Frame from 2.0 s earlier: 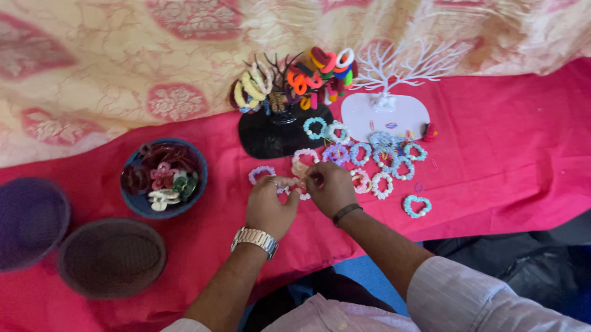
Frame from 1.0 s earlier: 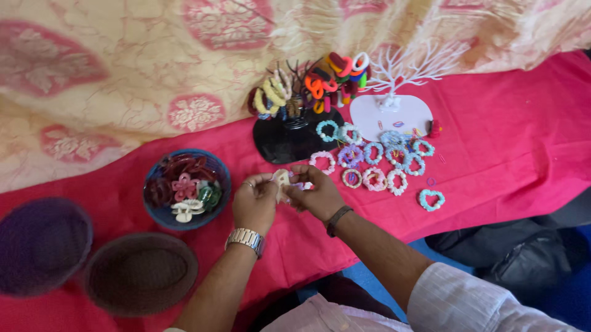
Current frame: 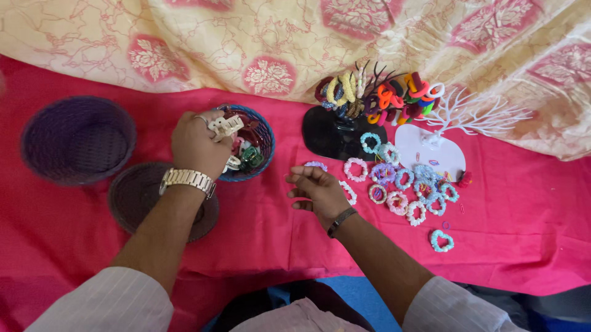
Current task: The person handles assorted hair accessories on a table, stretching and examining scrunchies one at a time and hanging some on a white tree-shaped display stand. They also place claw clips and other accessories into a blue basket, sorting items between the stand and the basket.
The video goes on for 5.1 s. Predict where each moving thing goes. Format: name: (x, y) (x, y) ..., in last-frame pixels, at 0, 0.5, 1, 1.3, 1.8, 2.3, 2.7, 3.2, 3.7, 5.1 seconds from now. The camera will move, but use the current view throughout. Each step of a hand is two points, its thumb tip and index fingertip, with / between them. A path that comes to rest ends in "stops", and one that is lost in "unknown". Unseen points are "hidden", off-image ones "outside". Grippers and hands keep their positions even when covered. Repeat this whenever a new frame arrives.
cream claw clip: (226, 126) (241, 140) (229, 132) stops
red flower hair clip: (464, 178) (464, 178) (464, 178) (464, 178) (464, 178) (476, 178) (438, 164) (383, 189) (363, 180) (270, 140)
left hand: (228, 136)/(219, 115) (248, 151)/(237, 126) (304, 191)/(303, 178) (331, 220)/(315, 183) (363, 203)/(351, 185) (362, 207)/(350, 191) (390, 193)/(382, 182) (382, 176)/(381, 173) (360, 177)/(351, 170) (276, 158)/(276, 149)
right hand: (297, 178)/(294, 172) (305, 178)/(302, 172) (313, 180)/(309, 174) (354, 184)/(354, 180) (419, 183)/(417, 181) (462, 178)/(459, 178) (445, 169)/(445, 169) (394, 185)/(392, 175) (363, 188)/(358, 175) (289, 151)/(282, 148)

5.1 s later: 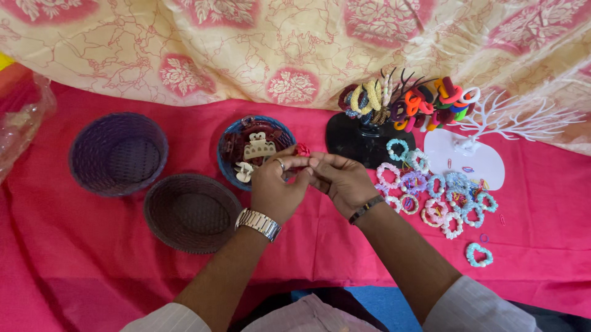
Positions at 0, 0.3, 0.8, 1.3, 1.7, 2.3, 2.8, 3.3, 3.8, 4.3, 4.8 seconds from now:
red flower hair clip: (302, 151) (306, 144) (309, 144) (295, 143) (289, 132) (289, 124) (290, 135) (295, 122) stops
blue basket: (256, 152) (256, 152) (259, 156) (260, 155) (261, 152) (259, 146) (261, 152) (264, 154) (271, 146) stops
lavender scrunchie: (347, 176) (347, 176) (347, 176) (347, 176) (347, 176) (347, 176) (347, 176) (347, 176) (347, 176) (354, 188) (381, 203)
left hand: (308, 169)/(308, 159) (294, 151)/(291, 143) (242, 153)/(220, 138) (236, 157)/(210, 140) (236, 156)/(210, 138) (234, 160)/(210, 135) (235, 164)/(210, 141) (246, 176)/(230, 157) (301, 202)/(281, 193) (362, 219)/(350, 183) (390, 234)/(381, 211)
right hand: (319, 161)/(313, 158) (320, 153)/(316, 150) (328, 143)/(322, 137) (311, 138)/(313, 133) (302, 131)/(304, 121) (304, 118)/(299, 114) (300, 130)/(298, 120) (312, 172)/(319, 153) (365, 206)/(366, 200) (427, 222)/(433, 220) (419, 218)/(421, 212)

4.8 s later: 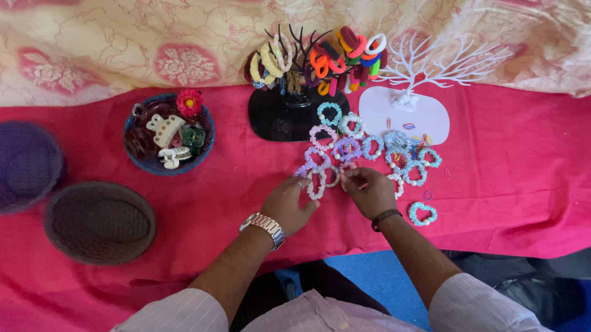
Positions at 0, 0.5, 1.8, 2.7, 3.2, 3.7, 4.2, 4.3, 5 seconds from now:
lavender scrunchie: (303, 172) (291, 182) (297, 178) (313, 173) (377, 144) (423, 122) (432, 118) (432, 118) (432, 138)
pink scrunchie: (349, 172) (352, 155) (347, 156) (340, 154) stops
left hand: (315, 203)/(306, 180) (288, 184)/(286, 170) (289, 162)/(289, 160) (315, 169)/(312, 162) (377, 135)/(370, 129) (410, 110)/(411, 111) (431, 154)/(420, 131) (427, 164)/(422, 128) (419, 160)/(427, 143)
right hand: (346, 180)/(349, 173) (360, 167)/(362, 157) (346, 165)/(348, 161) (383, 164)/(397, 149) (377, 168)/(383, 154) (417, 161)/(427, 160) (434, 184)/(442, 178) (437, 191)/(444, 185) (456, 200)/(461, 194)

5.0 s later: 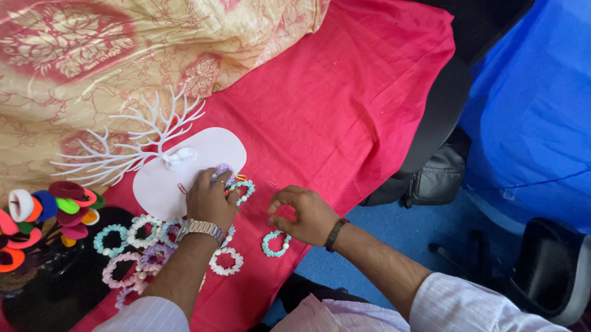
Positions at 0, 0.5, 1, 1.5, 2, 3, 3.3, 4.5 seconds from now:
lavender scrunchie: (223, 174) (238, 186) (221, 205) (172, 234) (191, 203) (157, 167) (143, 176) (145, 172)
lavender scrunchie: (155, 257) (155, 257) (155, 257) (155, 257) (155, 257) hidden hidden (138, 276)
left hand: (237, 193)/(230, 174) (243, 188)/(238, 183) (226, 199)/(234, 199) (183, 218)/(185, 208) (181, 225)/(173, 220) (142, 199)/(78, 167) (151, 204)/(90, 171) (165, 276)/(160, 273)
right hand: (271, 222)/(272, 211) (261, 223)/(258, 209) (240, 207)/(239, 205) (201, 216)/(200, 216) (219, 188)/(218, 185) (175, 147)/(181, 145) (161, 168)/(169, 159) (187, 232)/(186, 226)

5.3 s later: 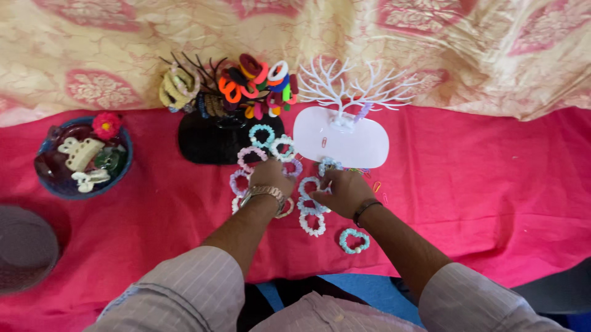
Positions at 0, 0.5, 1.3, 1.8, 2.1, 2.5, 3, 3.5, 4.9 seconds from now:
lavender scrunchie: (291, 167) (290, 157) (373, 144) (386, 115) (377, 111) (373, 109) stops
lavender scrunchie with pearl: hidden (302, 168) (302, 168) (302, 168) (302, 168) (302, 168) (302, 168) (302, 168) (308, 179)
left hand: (293, 176)/(280, 170) (286, 149)/(283, 155) (337, 131)/(322, 121) (364, 101)/(359, 60) (360, 94)/(355, 60) (362, 96)/(354, 63) (345, 115)/(346, 85) (266, 177)/(265, 176) (305, 189)/(302, 183)
right hand: (314, 195)/(326, 191) (319, 173)/(329, 176) (375, 145)/(375, 148) (383, 123)/(388, 121) (371, 121)/(374, 117) (360, 128)/(359, 126) (373, 131)/(378, 122) (329, 161)/(329, 157) (318, 182)/(311, 186)

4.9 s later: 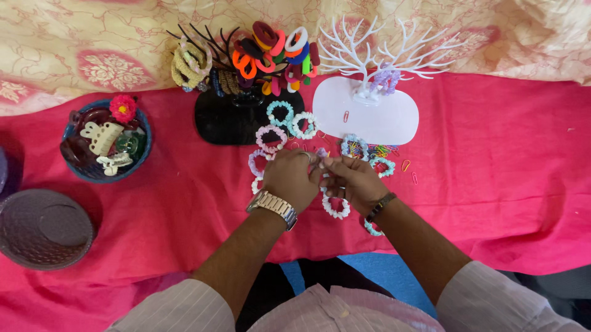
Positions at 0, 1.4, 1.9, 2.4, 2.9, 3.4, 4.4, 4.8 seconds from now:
lavender scrunchie with pearl: (321, 159) (337, 143) (347, 138) (388, 113) (401, 92) (387, 91) (401, 80) (401, 80)
left hand: (319, 170)/(315, 163) (312, 158)/(300, 156) (339, 135)/(337, 127) (370, 114)/(369, 88) (378, 112)/(389, 50) (382, 107)/(393, 58) (340, 205)/(314, 212) (333, 218)/(320, 206)
right hand: (332, 162)/(324, 166) (343, 152)/(340, 147) (339, 151)/(341, 142) (396, 115)/(391, 113) (407, 88)/(404, 86) (388, 97)/(389, 97) (395, 129)/(392, 135) (354, 191)/(355, 176)

